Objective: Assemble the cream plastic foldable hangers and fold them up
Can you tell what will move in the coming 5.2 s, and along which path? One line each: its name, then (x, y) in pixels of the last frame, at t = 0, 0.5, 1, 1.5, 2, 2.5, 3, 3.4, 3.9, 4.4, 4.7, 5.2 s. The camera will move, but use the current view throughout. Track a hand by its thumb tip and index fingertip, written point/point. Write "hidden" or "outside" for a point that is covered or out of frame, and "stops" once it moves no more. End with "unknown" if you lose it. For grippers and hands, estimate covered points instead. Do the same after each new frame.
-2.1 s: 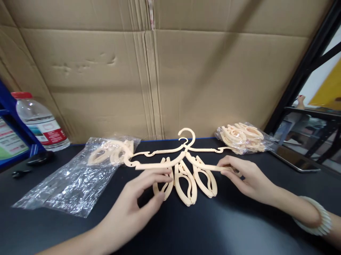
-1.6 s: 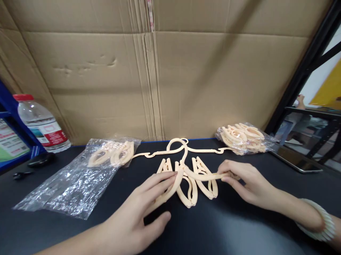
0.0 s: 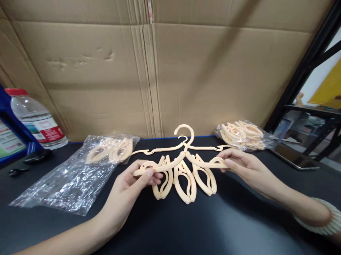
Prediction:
cream plastic foldable hanger: (184, 156) (196, 181) (190, 204) (192, 200) (193, 192) (220, 161) (219, 167) (222, 172) (212, 159) (213, 163) stops
cream plastic foldable hanger: (163, 178) (163, 178) (163, 178) (163, 178) (163, 178) (163, 178) (163, 178) (163, 173) (161, 163) (159, 164) stops
cream plastic foldable hanger: (184, 181) (184, 181) (184, 181) (184, 181) (184, 181) (184, 181) (184, 181) (185, 178) (181, 167) stops
cream plastic foldable hanger: (204, 176) (204, 176) (204, 176) (204, 176) (204, 176) (204, 176) (204, 176) (205, 175) (196, 162) stops
left hand: (155, 169)/(157, 171) (167, 180)/(165, 185) (181, 199)/(181, 197) (179, 205)/(183, 204) (179, 209)/(187, 193) (177, 221)/(186, 192) (176, 232)/(188, 196) (184, 249)/(190, 197) (175, 223)/(184, 180) (169, 212)/(183, 188) (168, 210)/(182, 185) (167, 210)/(181, 186)
right hand: (223, 159)/(218, 160) (233, 151)/(231, 147) (218, 214)/(197, 198) (223, 226)/(197, 190) (224, 222)/(202, 196) (230, 165)/(214, 151) (228, 195)/(211, 164) (240, 226)/(212, 179) (214, 206)/(199, 167) (220, 154)/(211, 148) (218, 146)/(209, 140) (211, 146)/(209, 148)

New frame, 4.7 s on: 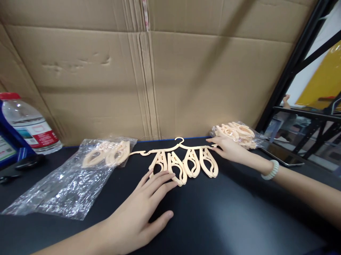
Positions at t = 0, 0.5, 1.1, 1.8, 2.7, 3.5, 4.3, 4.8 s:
cream plastic foldable hanger: (179, 146) (178, 144) (191, 100) (183, 150) (181, 156) (187, 171) (185, 190) (187, 194)
left hand: (167, 209)/(180, 185) (166, 209)/(179, 185) (160, 184)/(161, 162) (142, 164)/(139, 151) (156, 171)/(157, 165) (160, 172)/(157, 167) (175, 189)/(172, 179) (176, 190)/(174, 179)
right hand: (213, 146)/(205, 141) (207, 146)/(205, 148) (218, 134)/(219, 128) (224, 163)/(222, 162) (233, 162)/(218, 157) (223, 161)/(217, 151) (214, 212)/(192, 188) (219, 229)/(194, 195)

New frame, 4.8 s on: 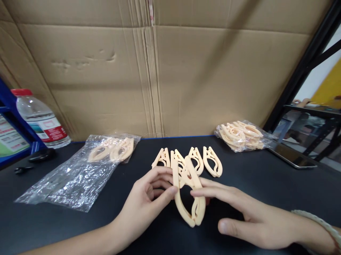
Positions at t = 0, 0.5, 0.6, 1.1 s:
cream plastic foldable hanger: (189, 191) (216, 158) (234, 153) (218, 172)
left hand: (178, 187)/(176, 177) (178, 193)/(182, 191) (177, 193)/(182, 192) (176, 202)/(185, 197)
right hand: (222, 229)/(197, 193) (230, 161)/(220, 159) (233, 150)/(233, 156) (222, 169)/(218, 156)

